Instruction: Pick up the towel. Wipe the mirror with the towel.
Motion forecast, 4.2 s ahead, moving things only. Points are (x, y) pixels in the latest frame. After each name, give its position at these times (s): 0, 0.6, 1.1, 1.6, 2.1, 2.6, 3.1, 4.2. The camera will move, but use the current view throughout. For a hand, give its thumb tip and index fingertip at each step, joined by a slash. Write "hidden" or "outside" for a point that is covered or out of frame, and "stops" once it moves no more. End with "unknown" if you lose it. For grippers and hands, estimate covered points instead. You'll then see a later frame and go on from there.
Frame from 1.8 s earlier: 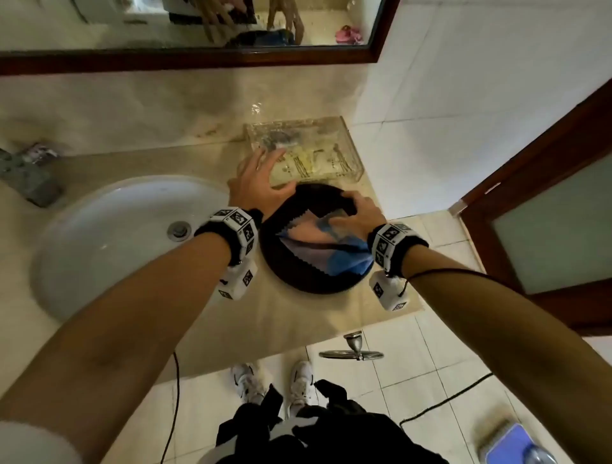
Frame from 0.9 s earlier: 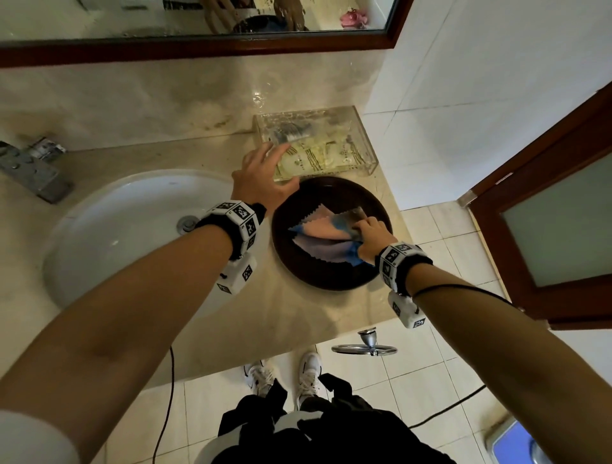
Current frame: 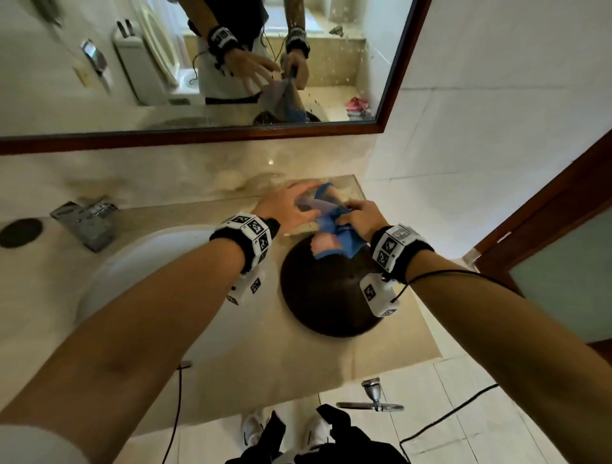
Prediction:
blue and pink towel: (331, 222) (303, 182) (277, 149) (271, 105) (329, 55) outside outside outside
left hand: (319, 211)/(319, 182) (307, 183)/(297, 150) (271, 144)/(275, 132) (272, 88)/(268, 86) (323, 49)/(317, 0) outside outside outside
right hand: (337, 223)/(335, 215) (305, 171)/(303, 161) (279, 141)/(302, 112) (276, 101)/(280, 85) (340, 47)/(341, 31) outside outside outside

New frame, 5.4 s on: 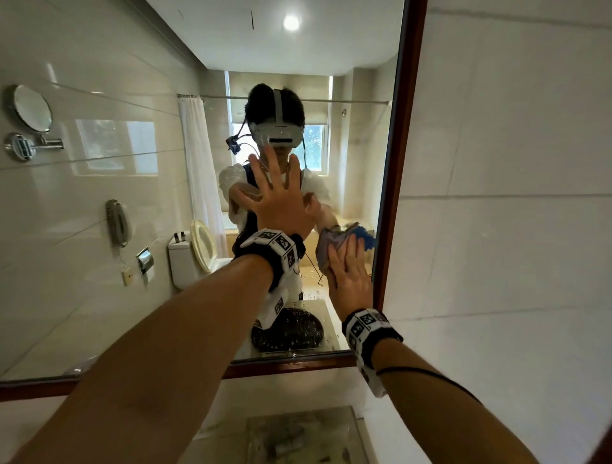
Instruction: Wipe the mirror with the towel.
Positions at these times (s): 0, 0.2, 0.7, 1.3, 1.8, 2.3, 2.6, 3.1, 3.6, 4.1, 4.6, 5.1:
blue and pink towel: (345, 245) (348, 240) (347, 139) (322, 251) (337, 187) (358, 208) (354, 271) (356, 175) (343, 235) (337, 225) (319, 284) (323, 273)
left hand: (312, 192)/(289, 155) (314, 193)/(291, 157) (282, 202)/(280, 159) (281, 213)/(282, 173) (286, 213)/(283, 177) (298, 215)/(284, 180) (297, 215)/(285, 181) (299, 216)/(285, 182) (302, 219)/(286, 182) (284, 247)/(281, 210) (275, 276)/(262, 231) (278, 277)/(265, 238)
right hand: (328, 267)/(331, 243) (333, 269)/(334, 241) (326, 165)/(330, 131) (316, 284)/(304, 252) (317, 216)/(321, 181) (339, 232)/(347, 204) (335, 291)/(344, 265) (335, 199)/(343, 168) (329, 264)/(330, 232) (319, 253)/(322, 221) (300, 307)/(307, 279) (304, 292)/(311, 266)

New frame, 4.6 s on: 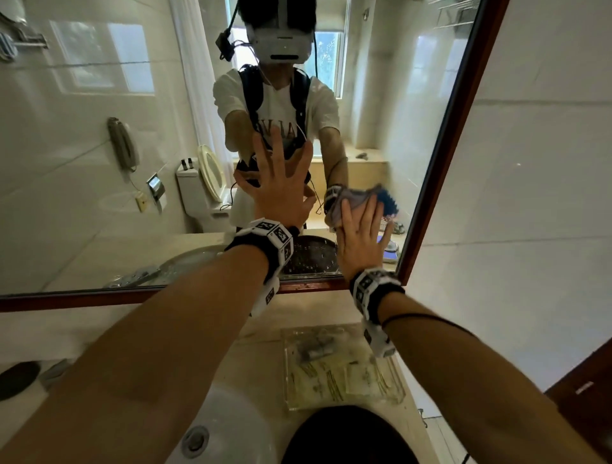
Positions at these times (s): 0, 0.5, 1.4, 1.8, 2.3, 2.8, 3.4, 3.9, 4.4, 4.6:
blue and pink towel: (361, 205) (368, 193) (365, 221) (403, 159) (386, 254) (372, 169) (339, 246) (346, 226) (375, 240) (393, 218)
left hand: (317, 194)/(307, 140) (320, 196)/(309, 150) (322, 200)/(305, 151) (350, 212)/(337, 159) (344, 224)/(337, 179) (308, 222)/(307, 176) (301, 228)/(305, 179) (310, 227)/(303, 180) (301, 239)/(305, 184) (302, 237)/(306, 183)
right hand: (339, 228)/(348, 199) (346, 213)/(354, 185) (345, 245)/(350, 220) (378, 183)/(387, 154) (367, 271)/(376, 249) (347, 198)/(354, 166) (333, 276)/(325, 246) (326, 256)/(330, 230) (353, 263)/(366, 238) (371, 236)/(386, 212)

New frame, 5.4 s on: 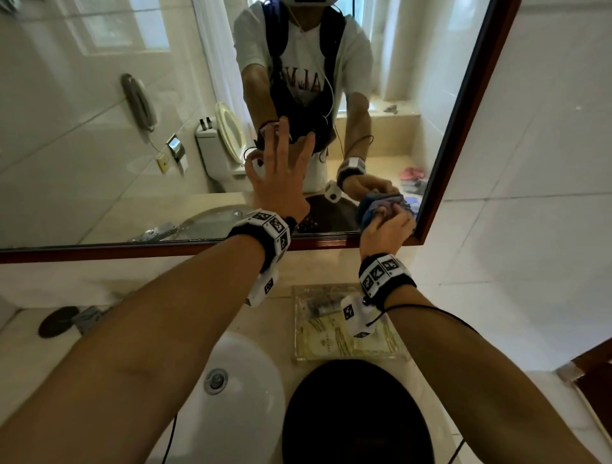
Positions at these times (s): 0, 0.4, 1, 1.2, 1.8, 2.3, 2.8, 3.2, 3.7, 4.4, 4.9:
blue and pink towel: (382, 209) (329, 218) (293, 238) (336, 237) (270, 241) (373, 225) (298, 206) (288, 200) (404, 193) (307, 201) (331, 202)
left hand: (296, 199)/(309, 135) (276, 198)/(272, 142) (237, 210)/(252, 158) (243, 214)/(254, 159) (251, 212)/(253, 158) (251, 213)/(254, 159) (245, 214)/(252, 158) stops
right hand: (382, 212)/(395, 205) (342, 205)/(346, 209) (299, 225)/(300, 226) (345, 226)/(344, 225) (281, 232)/(283, 234) (386, 215)/(393, 212) (313, 186)/(319, 192) (309, 185)/(315, 197) (428, 181)/(430, 194) (304, 212)/(304, 207) (335, 205)/(350, 206)

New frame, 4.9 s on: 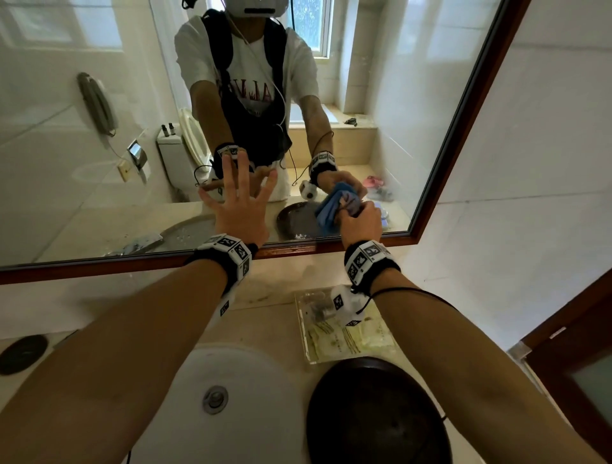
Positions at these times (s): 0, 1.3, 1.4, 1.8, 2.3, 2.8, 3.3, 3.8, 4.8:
blue and pink towel: (339, 207) (348, 183) (370, 176) (404, 169) (338, 189) (414, 197) (348, 224) (345, 223) (296, 217)
left hand: (258, 220)/(271, 168) (295, 209)/(297, 159) (305, 205)/(301, 155) (302, 191)/(300, 149) (297, 205)/(301, 152) (319, 204)/(300, 152) (319, 203)/(301, 151) (314, 201)/(300, 153) (251, 192)/(249, 146)
right hand: (345, 209)/(357, 210) (340, 195)/(349, 192) (359, 186)/(370, 184) (397, 170)/(408, 170) (331, 197)/(339, 188) (413, 207)/(418, 199) (342, 234)/(346, 227) (340, 232)/(343, 227) (291, 227)/(297, 223)

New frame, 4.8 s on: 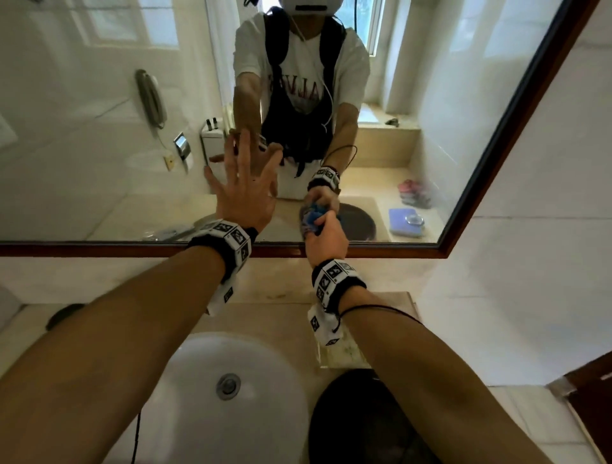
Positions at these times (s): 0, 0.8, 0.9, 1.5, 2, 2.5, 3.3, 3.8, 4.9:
blue and pink towel: (318, 220) (314, 202) (324, 197) (260, 206) (344, 184) (357, 180) (312, 223) (311, 230) (307, 241)
left hand: (274, 192)/(274, 147) (237, 203)/(223, 148) (237, 200)/(223, 147) (236, 200)/(223, 149) (234, 199)/(221, 148) (233, 198)/(223, 148) (227, 223)/(221, 152) (215, 210)/(218, 153) (191, 214)/(210, 167)
right hand: (311, 229)/(317, 225) (309, 215)/(317, 212) (317, 208)/(328, 204) (255, 217)/(260, 211) (343, 194)/(353, 181) (357, 195)/(364, 181) (309, 240)/(313, 228) (309, 245)/(312, 238) (307, 244)/(313, 240)

